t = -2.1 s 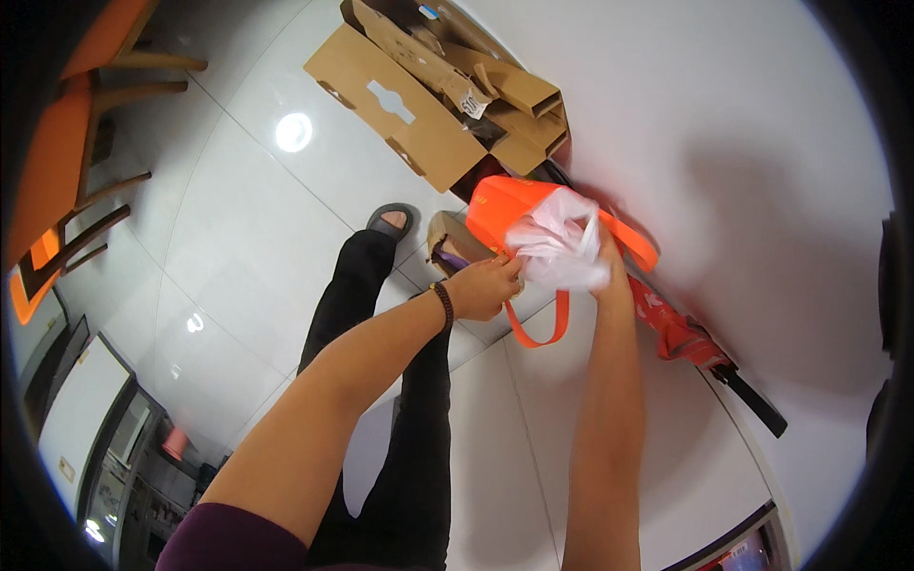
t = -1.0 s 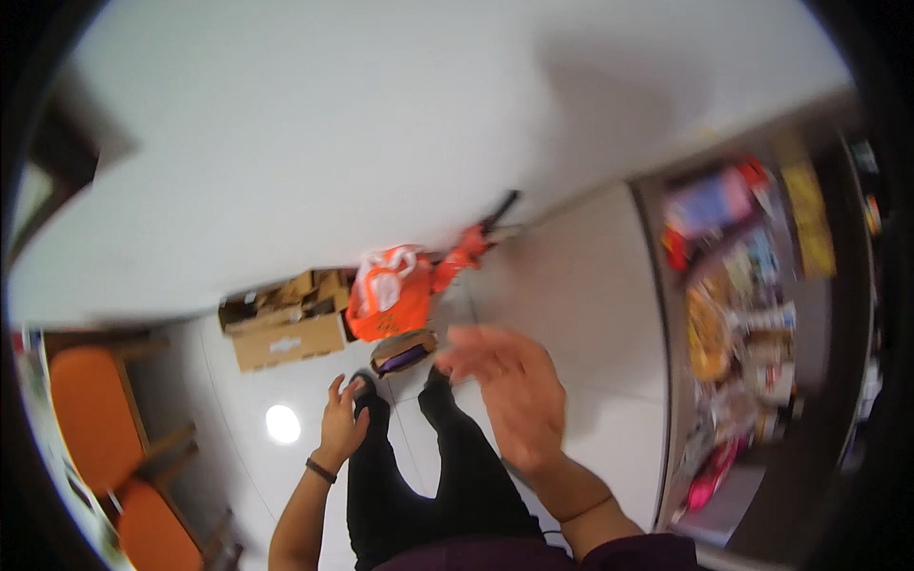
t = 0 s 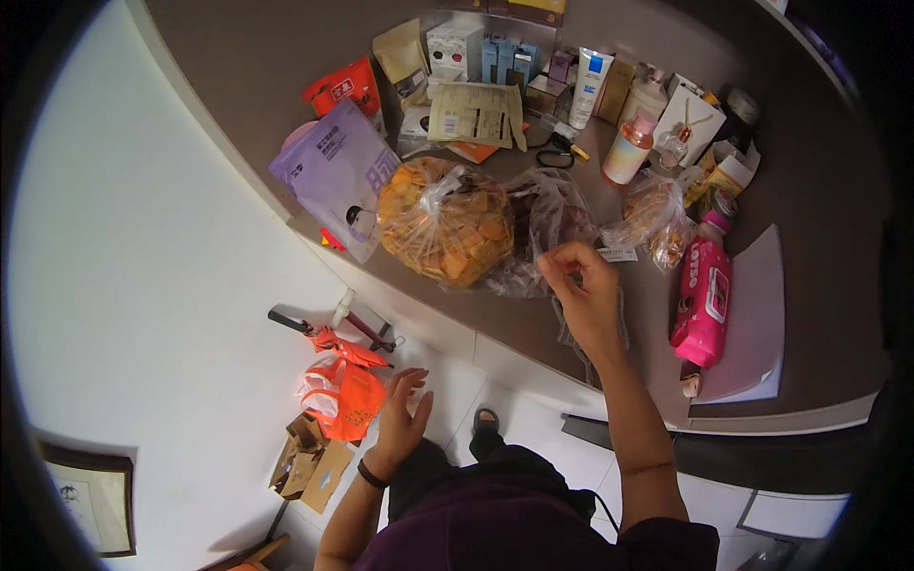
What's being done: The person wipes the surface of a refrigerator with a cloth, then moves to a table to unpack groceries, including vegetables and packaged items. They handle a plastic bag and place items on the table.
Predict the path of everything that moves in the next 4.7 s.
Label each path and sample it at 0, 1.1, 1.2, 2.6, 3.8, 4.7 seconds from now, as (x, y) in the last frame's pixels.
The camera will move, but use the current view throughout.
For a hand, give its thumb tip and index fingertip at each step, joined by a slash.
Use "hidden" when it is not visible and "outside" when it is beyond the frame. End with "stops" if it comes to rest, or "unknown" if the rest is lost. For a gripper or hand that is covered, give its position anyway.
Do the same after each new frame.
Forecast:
left hand: (428, 396)/(424, 374) (425, 238)/(424, 221) (424, 240)/(425, 221) (519, 223)/(517, 216) (431, 370)/(497, 342) (455, 234)/(438, 182)
right hand: (534, 272)/(542, 263) (534, 218)/(528, 205) (540, 219)/(533, 200) (539, 221)/(531, 178) (563, 231)/(573, 205) (552, 247)/(576, 209)

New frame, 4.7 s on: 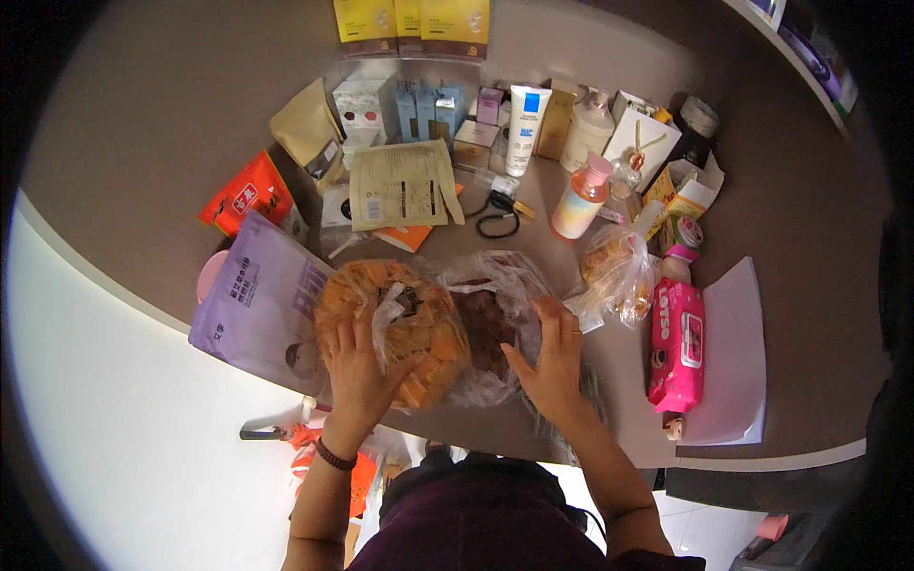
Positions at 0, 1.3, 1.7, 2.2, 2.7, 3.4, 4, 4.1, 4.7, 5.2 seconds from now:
large knotted clear bag of orange crackers: (393, 331) (362, 279) (372, 288) (376, 302) (376, 306) (386, 298) stops
left hand: (406, 356)/(374, 306) (312, 223)/(311, 208) (348, 231)/(345, 219) (360, 257)/(359, 238) (357, 265)/(355, 241) (358, 262)/(377, 240) (448, 373)/(452, 345) (454, 376)/(460, 350) (444, 348)/(447, 339) (455, 376)/(449, 358)
right hand: (513, 347)/(534, 305) (453, 352)/(453, 320) (457, 326)/(449, 319) (455, 341)/(445, 337) (446, 359)/(442, 355) (443, 346)/(442, 339) (446, 359)/(466, 345) (448, 359)/(472, 347) (461, 367)/(482, 365) (464, 355)/(482, 353)

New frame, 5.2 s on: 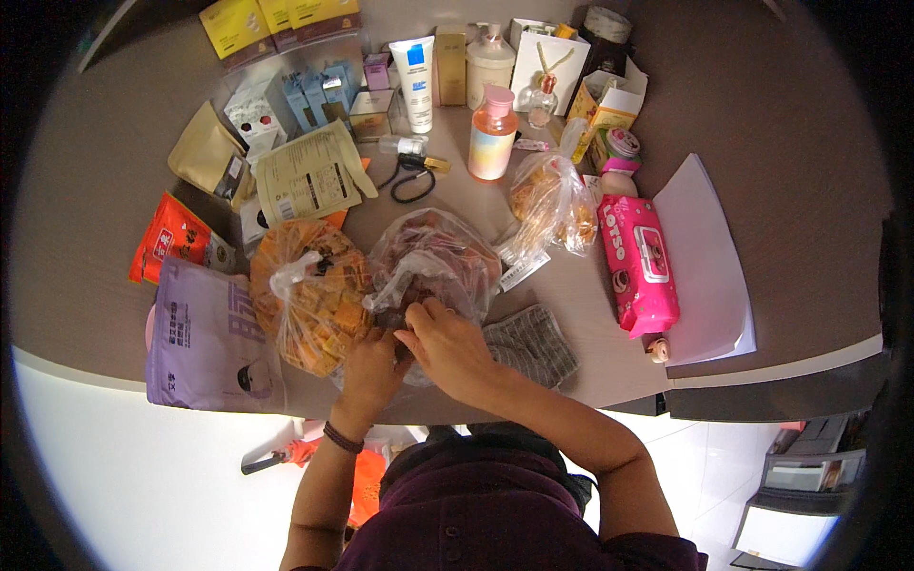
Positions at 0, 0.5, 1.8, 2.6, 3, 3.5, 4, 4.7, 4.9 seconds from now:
small white and green ointment tube: (523, 270) (523, 270) (528, 264) (554, 255) (558, 266) (535, 273) (511, 303) (510, 305) (539, 295)
left hand: (407, 354)/(396, 338) (392, 354)/(380, 334) (375, 347)/(378, 375) (417, 342)/(416, 364) (440, 343)/(438, 360) (445, 322)/(464, 343) (474, 311)/(486, 327) (503, 277)/(497, 295) (523, 280)/(525, 273)
right hand: (401, 333)/(419, 326) (402, 336)/(416, 328) (504, 302)/(507, 281) (599, 285)/(592, 275) (615, 290)/(598, 275) (594, 293)/(581, 278) (570, 317)/(562, 298) (520, 346)/(516, 319) (525, 330)/(528, 313)

